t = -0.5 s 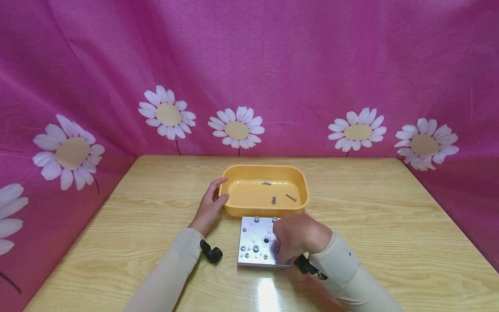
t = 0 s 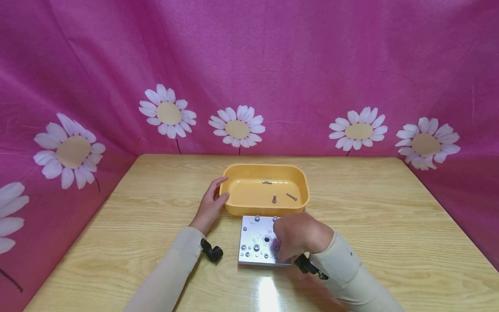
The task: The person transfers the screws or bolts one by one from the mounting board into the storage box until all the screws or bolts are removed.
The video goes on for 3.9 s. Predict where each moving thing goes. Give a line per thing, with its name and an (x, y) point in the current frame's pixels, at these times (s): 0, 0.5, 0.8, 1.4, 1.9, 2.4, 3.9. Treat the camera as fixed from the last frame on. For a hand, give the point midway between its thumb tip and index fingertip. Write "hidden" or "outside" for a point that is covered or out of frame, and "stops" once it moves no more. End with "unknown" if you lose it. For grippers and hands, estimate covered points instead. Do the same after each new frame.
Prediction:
small silver screw: hidden hidden hidden hidden hidden (266, 214) (274, 201)
right hand: (285, 250) (283, 250) (283, 251) (285, 248) (278, 240) (270, 211) (276, 194)

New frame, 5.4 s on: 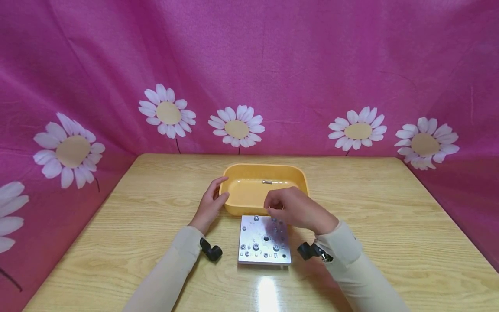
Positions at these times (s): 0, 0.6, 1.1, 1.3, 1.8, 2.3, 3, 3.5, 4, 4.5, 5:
right hand: (269, 209) (270, 235) (269, 246) (268, 249) (269, 251) (271, 250) (270, 250) (269, 249) (269, 250) (270, 248) (271, 246)

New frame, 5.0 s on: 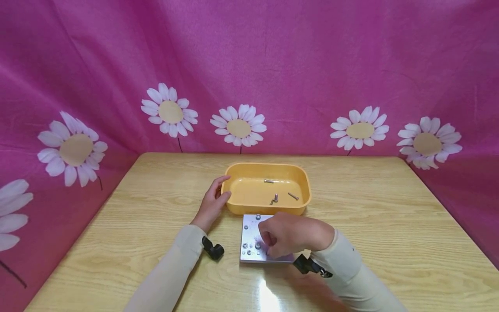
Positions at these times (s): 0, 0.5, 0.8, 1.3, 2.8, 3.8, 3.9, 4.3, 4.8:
small silver screw: hidden (268, 253) (263, 236) (257, 209) (268, 187) (262, 201) (262, 201) hidden hidden
right hand: (273, 245) (271, 240) (266, 231) (265, 208) (274, 183) (270, 184) (270, 184) (272, 178) (256, 224)

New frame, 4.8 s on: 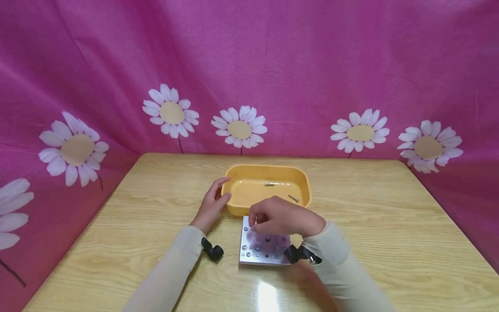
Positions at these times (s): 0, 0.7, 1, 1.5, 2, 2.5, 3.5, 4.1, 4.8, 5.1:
small silver screw: (248, 254) hidden hidden hidden hidden hidden hidden hidden (251, 247) (254, 234)
right hand: (256, 226) (254, 248) (253, 250) (253, 250) (254, 252) (255, 250) (254, 250) (253, 250) (257, 237) (261, 227)

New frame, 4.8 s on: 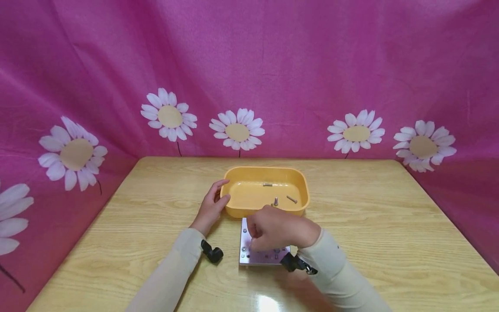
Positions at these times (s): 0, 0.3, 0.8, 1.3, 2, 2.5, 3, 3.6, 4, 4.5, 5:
small silver screw: (250, 248) (254, 235) (258, 212) (265, 199) (268, 204) (267, 205) (265, 206) hidden hidden hidden hidden
right hand: (256, 238) (260, 228) (265, 208) (270, 196) (270, 199) (269, 198) (269, 198) (263, 199) (254, 221) (248, 243) (248, 245)

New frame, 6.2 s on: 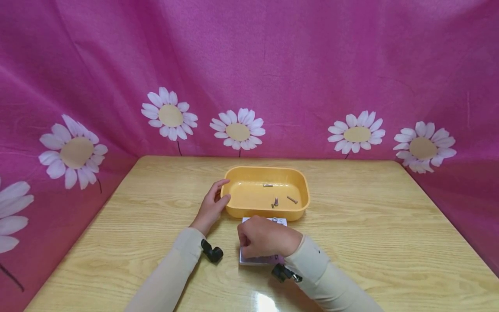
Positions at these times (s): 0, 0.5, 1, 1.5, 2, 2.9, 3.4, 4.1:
silver socket-head bolt: hidden hidden hidden hidden hidden (246, 248) (249, 233) (262, 206)
right hand: (247, 245) (248, 243) (247, 241) (248, 239) (250, 236) (254, 239) (257, 229) (270, 202)

